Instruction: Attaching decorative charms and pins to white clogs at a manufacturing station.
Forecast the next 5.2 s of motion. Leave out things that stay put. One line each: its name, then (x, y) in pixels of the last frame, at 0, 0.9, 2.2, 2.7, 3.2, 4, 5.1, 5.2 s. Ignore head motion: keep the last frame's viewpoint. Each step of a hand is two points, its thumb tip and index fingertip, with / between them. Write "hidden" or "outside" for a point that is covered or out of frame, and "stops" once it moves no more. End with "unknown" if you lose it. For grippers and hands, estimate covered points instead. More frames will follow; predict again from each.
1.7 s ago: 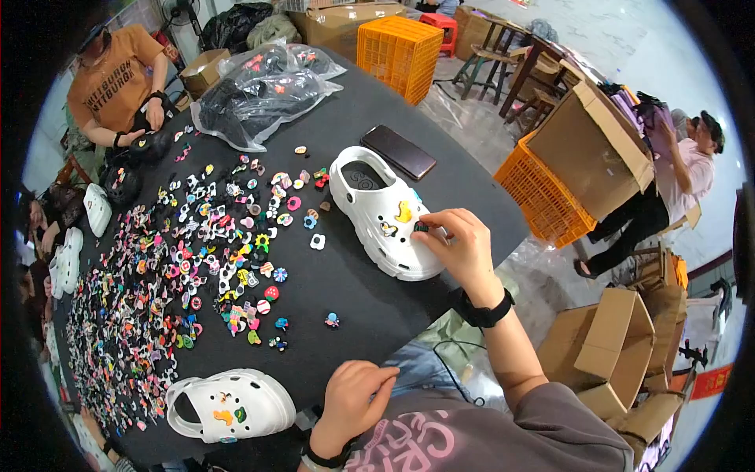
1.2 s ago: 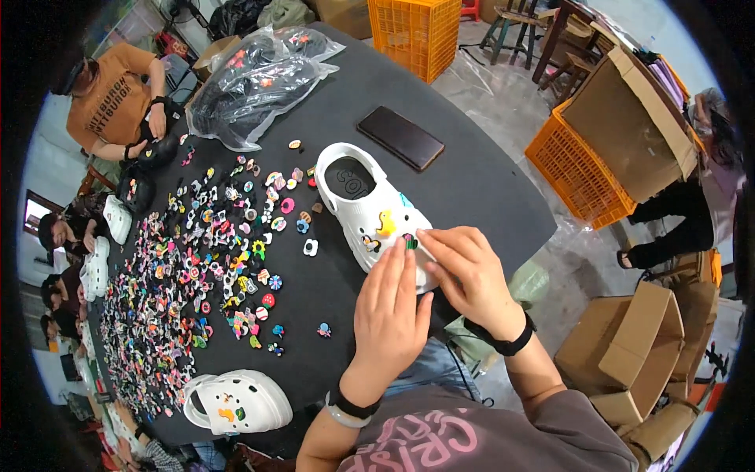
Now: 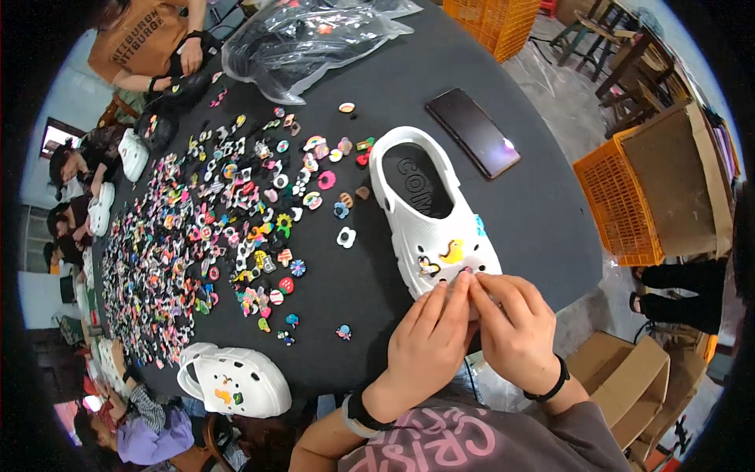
white clog with duck and cactus charms: (434, 217) (433, 220) (427, 248) (290, 344) (193, 454) (241, 405) (252, 403) (252, 410)
white clog with duck and green hat charms: (235, 381) (235, 381) (235, 381) (235, 378) (180, 380) (208, 354) (209, 360) (205, 370)
green cactus charm: (467, 273) (466, 263) (453, 279) (357, 381) (307, 384) (267, 384) (277, 383) (275, 396)
left hand: (462, 324)/(464, 288) (481, 310)/(474, 283) (192, 390)/(182, 376) (219, 370)/(194, 336) (190, 359)/(173, 331) (249, 405)/(222, 382) (227, 394)/(221, 382) (224, 404)/(218, 394)
right hand: (488, 316)/(476, 280) (491, 295)/(489, 263) (431, 231)/(413, 190) (307, 322)/(263, 307) (226, 449)/(193, 446) (263, 428)/(263, 422) (398, 348)/(386, 333) (384, 344)/(371, 327)

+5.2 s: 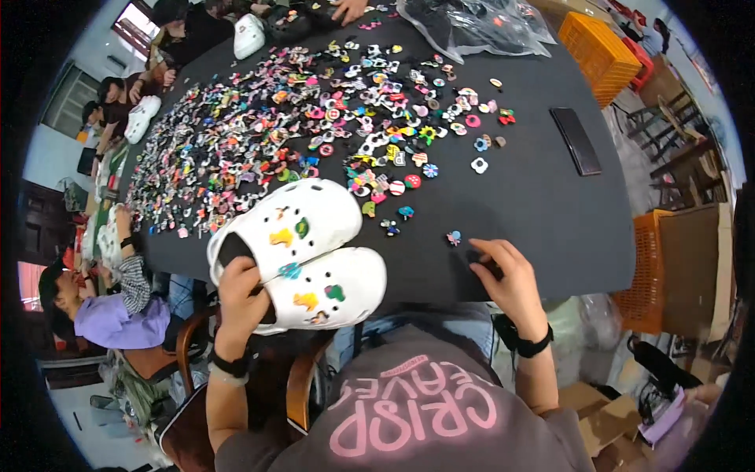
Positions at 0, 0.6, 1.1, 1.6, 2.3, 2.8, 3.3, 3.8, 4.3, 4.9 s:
white clog with duck and cactus charms: (316, 293) (221, 320) (190, 306) (179, 302) (136, 249) (142, 221) (148, 220) (93, 224) (93, 224) hidden
white clog with duck and green hat charms: (287, 228) (252, 258) (235, 258) (216, 260) (118, 241) (126, 229) (129, 222) (81, 225) (81, 225) hidden
green cactus charm: (335, 293) (318, 320) (322, 320) (324, 320) hidden hidden hidden hidden hidden hidden
left hand: (266, 285)/(270, 269) (252, 301)/(254, 291) (260, 298)/(254, 276) (261, 298)/(255, 275) (141, 246)/(139, 248) (154, 222)/(150, 227) (156, 222)/(139, 228) (332, 258)/(317, 232) (413, 244)/(398, 206) (405, 228)/(393, 190)
right hand: (479, 266)/(478, 244) (469, 252)/(469, 232) (472, 251)/(470, 232) (473, 248)/(471, 227) (477, 250)/(478, 229) (476, 245)/(473, 225) (479, 245)/(481, 226) (455, 249)/(460, 233) (437, 194)/(443, 147) (572, 311)/(575, 290)

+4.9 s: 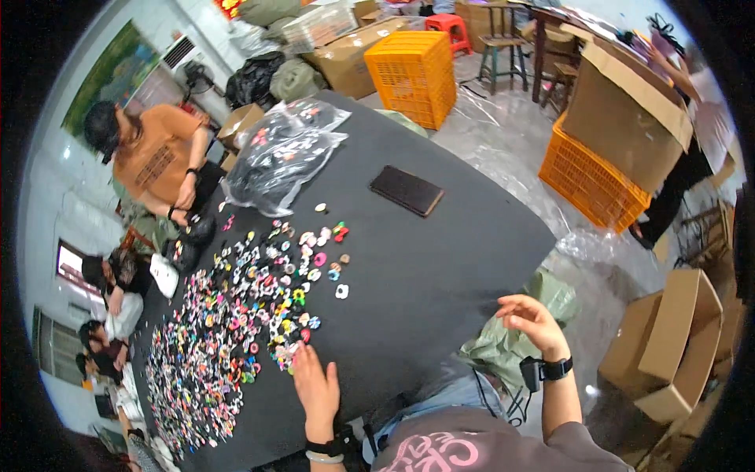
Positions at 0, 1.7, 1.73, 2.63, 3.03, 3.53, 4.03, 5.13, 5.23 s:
green woven sack: (517, 336) (541, 343) (536, 341) (536, 331) (526, 332) (535, 301) (537, 311) (532, 355) (527, 351)
left hand: (335, 366)/(309, 346) (500, 370)/(509, 342) (515, 369)/(522, 339) (521, 370)/(518, 356) (511, 385)/(511, 373) (500, 378)/(505, 374) (509, 382)/(506, 381) (506, 395)/(502, 394) (499, 398)/(497, 396)
right hand: (509, 321)/(500, 302) (553, 362)/(551, 363) (549, 360)/(549, 359) (549, 362)/(544, 355) (545, 362)/(544, 361) (569, 252)/(562, 303) (527, 239)/(539, 294) (518, 363)/(528, 330) (531, 338)/(551, 307)

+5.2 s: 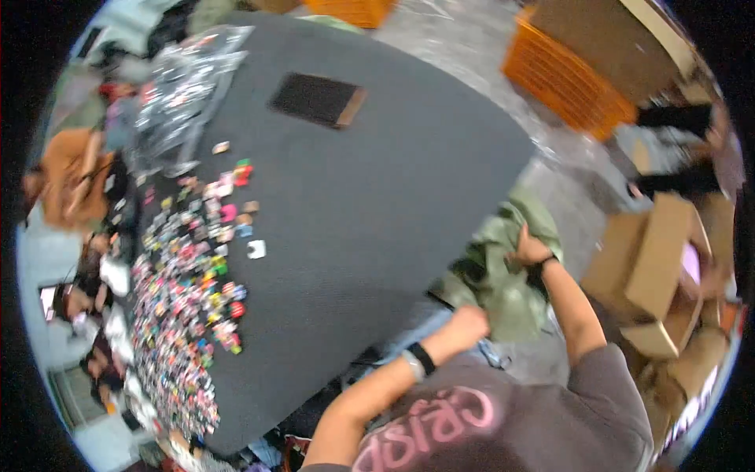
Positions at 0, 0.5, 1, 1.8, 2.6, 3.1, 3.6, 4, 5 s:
green woven sack: (505, 271) (514, 255) (507, 261) (513, 270) (513, 284) (513, 283) (530, 270) (519, 280) (485, 308)
clear plastic shoe bag: hidden hidden hidden hidden hidden (497, 308) (529, 271) (574, 223) (555, 136)
white clog with pink bow and cherry charms: hidden hidden hidden hidden hidden hidden (526, 276) (563, 241) (526, 160)
white clog with sunflower and strawberry charms: hidden hidden hidden hidden hidden hidden hidden (596, 197) (620, 68)
left hand: (477, 332)/(475, 330) (488, 339)/(484, 338) (495, 339)/(493, 338) (489, 322)/(488, 266) (501, 353)/(494, 347) (496, 361)/(488, 354) (487, 353)/(487, 346) (470, 315)/(466, 317) (439, 344)/(447, 316)
right hand: (509, 256)/(530, 220) (474, 274)/(467, 267) (512, 288)/(517, 283) (532, 273)/(528, 274) (512, 316)/(513, 308) (510, 319)/(505, 304) (554, 250)/(550, 252) (629, 235)/(616, 218) (697, 215)/(670, 165)

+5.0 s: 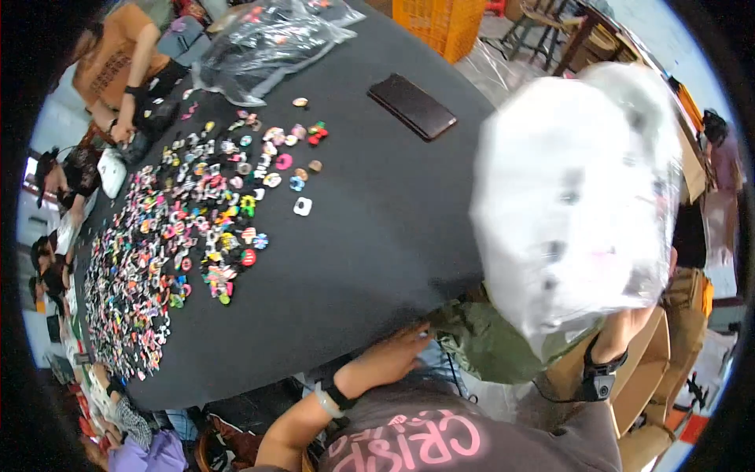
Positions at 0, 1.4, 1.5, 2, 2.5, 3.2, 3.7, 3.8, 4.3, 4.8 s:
clear plastic shoe bag: (576, 206) (236, 306) (232, 309) (175, 355) (177, 367) (157, 433) (121, 425) (121, 430) (123, 416) (135, 381)
white clog with pink bow and cherry charms: (549, 218) (285, 324) (284, 324) (277, 329) (278, 321) (327, 387) (210, 357) (209, 360) (229, 384) (271, 383)
white clog with sunflower and strawberry charms: (637, 171) (266, 240) (261, 240) (252, 249) (244, 245) (287, 297) (160, 278) (162, 280) (193, 313) (238, 315)
left hand: (418, 362)/(433, 337) (209, 354)/(195, 335) (206, 347)/(189, 329) (213, 334)/(208, 309) (218, 329)/(211, 301) (184, 385)/(186, 376) (211, 405)/(215, 365) (215, 402)/(221, 354) (173, 374)/(178, 343) (145, 405)/(127, 393)
right hand: (667, 283)/(654, 243) (384, 301)/(392, 300) (378, 299)/(384, 297) (373, 304)/(357, 272) (299, 289)/(278, 269) (387, 349)/(335, 345) (239, 323)/(177, 304) (229, 331)/(183, 300) (251, 361)/(239, 345) (287, 354)/(273, 351)

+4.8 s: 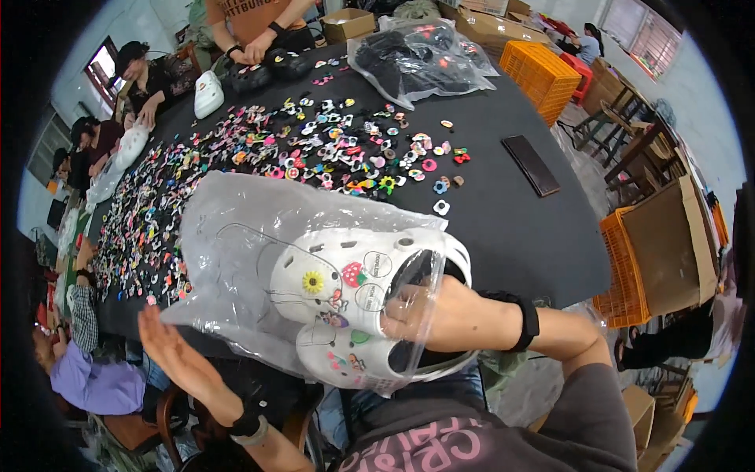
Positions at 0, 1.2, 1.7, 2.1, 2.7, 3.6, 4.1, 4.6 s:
clear plastic shoe bag: (307, 277) (98, 281) (93, 267) (81, 268) (81, 268) (81, 268) hidden hidden
white clog with pink bow and cherry charms: (372, 352) (447, 294) (457, 293) (396, 281) (504, 310) (490, 316) (493, 313) (477, 324)
white clog with sunflower and strawberry charms: (366, 274) (463, 223) (478, 230) (438, 206) (543, 256) (536, 265) (540, 266) (513, 260)
bunch of loose colorful charms: (293, 231) (293, 231) (293, 231) (293, 231) (345, 225) (397, 163) (316, 139) (306, 167)
left hand: (165, 330)/(143, 305) (98, 339)/(96, 327) (122, 261)/(107, 283) (281, 334)/(237, 288) (384, 301)/(396, 259) (451, 224)/(464, 197) (327, 169)/(336, 149) (322, 210)/(337, 201)
right hand: (403, 327)/(391, 319) (493, 276)/(471, 253) (504, 283)/(491, 261) (460, 280)/(455, 247) (550, 313)/(549, 287) (536, 329)/(533, 303) (535, 325)/(537, 302) (515, 317)/(516, 296)

